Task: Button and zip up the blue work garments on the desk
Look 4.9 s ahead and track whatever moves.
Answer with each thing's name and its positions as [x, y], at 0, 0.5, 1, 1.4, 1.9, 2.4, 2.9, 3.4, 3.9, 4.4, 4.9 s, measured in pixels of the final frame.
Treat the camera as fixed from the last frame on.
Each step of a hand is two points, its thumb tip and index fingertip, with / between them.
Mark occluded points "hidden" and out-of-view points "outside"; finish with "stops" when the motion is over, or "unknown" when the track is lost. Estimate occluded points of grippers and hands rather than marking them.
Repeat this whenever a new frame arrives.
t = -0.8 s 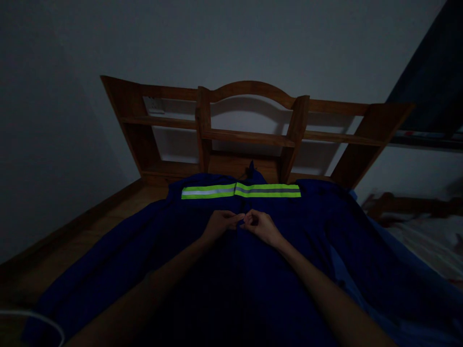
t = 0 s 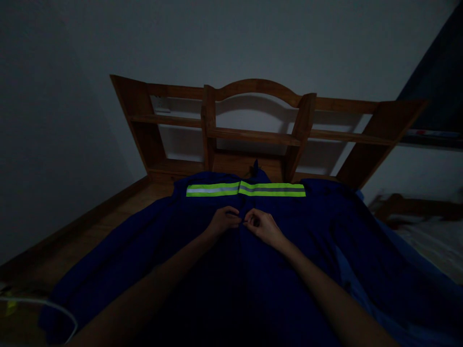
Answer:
dark blue work jacket with reflective stripe: [242, 251] [242, 251] [242, 251] [242, 251] [243, 252] [243, 252] [243, 251] [243, 252] [242, 259] [237, 272] [232, 261]
left hand: [244, 220]/[240, 215] [242, 221]/[243, 214] [243, 218]/[239, 225] [244, 218]/[240, 224] [244, 221]/[242, 223] [247, 222]/[244, 216] [245, 221]/[244, 216] [244, 218]/[244, 215] [209, 212]/[211, 210] [185, 263]/[193, 244] [185, 222]/[183, 205]
right hand: [247, 224]/[246, 221] [248, 224]/[246, 223] [249, 219]/[247, 222] [250, 216]/[248, 220] [251, 215]/[249, 220] [251, 215]/[249, 219] [250, 215]/[249, 219] [251, 213]/[250, 218] [313, 212]/[316, 205] [322, 250]/[314, 245] [361, 263]/[356, 214]

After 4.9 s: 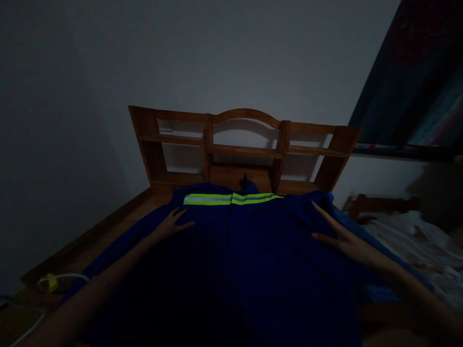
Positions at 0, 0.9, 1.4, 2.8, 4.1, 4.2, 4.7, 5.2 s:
dark blue work jacket with reflective stripe: [233, 253] [243, 237] [248, 238] stops
left hand: [190, 225]/[187, 211] [197, 201]/[197, 199] [240, 215]/[242, 209] [251, 227]/[246, 224] [249, 227]/[248, 224] [250, 227]/[248, 223] [248, 226]/[249, 226] [248, 221]/[250, 221]
right hand: [319, 234]/[317, 205] [307, 208]/[296, 194] [261, 226]/[252, 226] [255, 222]/[251, 222] [255, 225]/[251, 225] [255, 225]/[250, 224] [256, 223]/[252, 224] [254, 220]/[253, 220]

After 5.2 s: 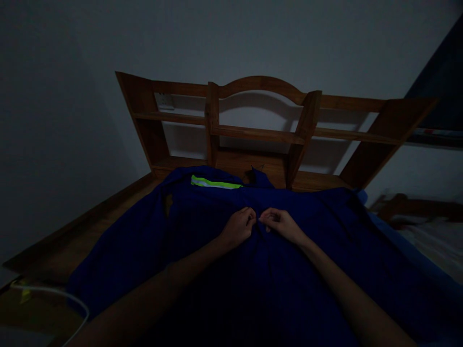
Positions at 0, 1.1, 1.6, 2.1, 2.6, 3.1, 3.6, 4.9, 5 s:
left hand: [254, 220]/[257, 221] [257, 219]/[258, 220] [261, 217]/[256, 221] [259, 212]/[257, 225] [260, 218]/[258, 228] [260, 218]/[257, 227] [260, 217]/[257, 226] [258, 221]/[250, 230] [255, 218]/[249, 228]
right hand: [262, 220]/[261, 220] [266, 221]/[264, 222] [265, 222]/[263, 221] [264, 221]/[263, 221] [263, 223]/[261, 223] [262, 221]/[261, 222] [264, 218]/[261, 219] [274, 210]/[272, 216] [280, 207]/[278, 212]

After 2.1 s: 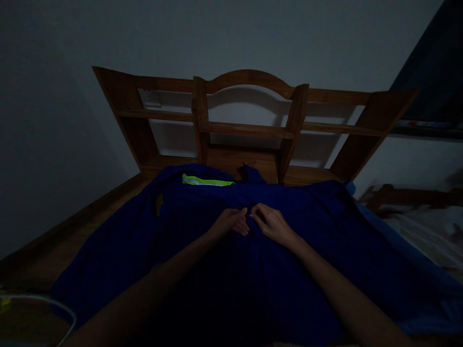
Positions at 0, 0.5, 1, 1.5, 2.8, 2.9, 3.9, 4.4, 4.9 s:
dark blue work jacket with reflective stripe: [247, 236] [248, 237] [248, 237] [248, 237] [248, 238] [246, 237] [247, 250] stops
left hand: [249, 208]/[248, 220] [251, 214]/[250, 224] [250, 213]/[248, 223] [250, 213]/[248, 221] [248, 216]/[241, 226] [246, 213]/[240, 224] [259, 271]/[255, 258] [258, 270]/[252, 267] [257, 259]/[250, 264]
right hand: [255, 216]/[253, 216] [253, 218]/[252, 219] [252, 217]/[251, 218] [254, 213]/[251, 214] [264, 205]/[263, 211] [271, 201]/[269, 207] [280, 269]/[270, 271] [282, 272]/[271, 273] [283, 274]/[274, 279]

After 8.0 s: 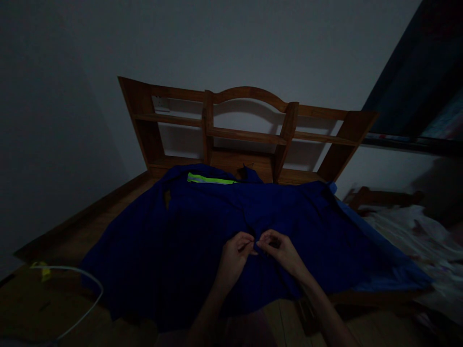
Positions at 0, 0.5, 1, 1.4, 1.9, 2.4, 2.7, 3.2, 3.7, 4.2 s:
left hand: [253, 243]/[254, 241] [253, 243]/[254, 242] [256, 239]/[252, 239] [256, 241]/[251, 238] [253, 244]/[250, 238] [255, 243]/[252, 238] [259, 246]/[253, 242] [251, 236]/[253, 242] [188, 224]/[180, 209] [176, 210]/[180, 204]
right hand: [260, 243]/[261, 242] [259, 244]/[260, 244] [261, 245]/[259, 245] [260, 246]/[257, 245] [260, 244]/[257, 245] [260, 244]/[258, 249] [263, 239]/[262, 247] [266, 235]/[266, 244] [286, 215]/[278, 194] [281, 198]/[279, 196]

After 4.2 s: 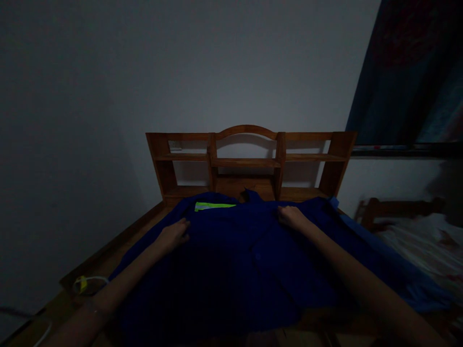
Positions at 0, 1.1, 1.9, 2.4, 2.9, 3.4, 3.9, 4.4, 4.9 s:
dark blue work jacket with reflective stripe: [243, 247] [251, 229] stops
left hand: [188, 235]/[190, 229] [254, 235]/[258, 231] [257, 226]/[255, 221] [260, 252]/[258, 248] [260, 231]/[256, 232] stops
right hand: [282, 216]/[280, 214] [271, 245]/[262, 234] [265, 223]/[267, 222] [271, 219]/[271, 219] [267, 225]/[269, 226] [263, 225]/[262, 226] [264, 228]/[259, 229] stops

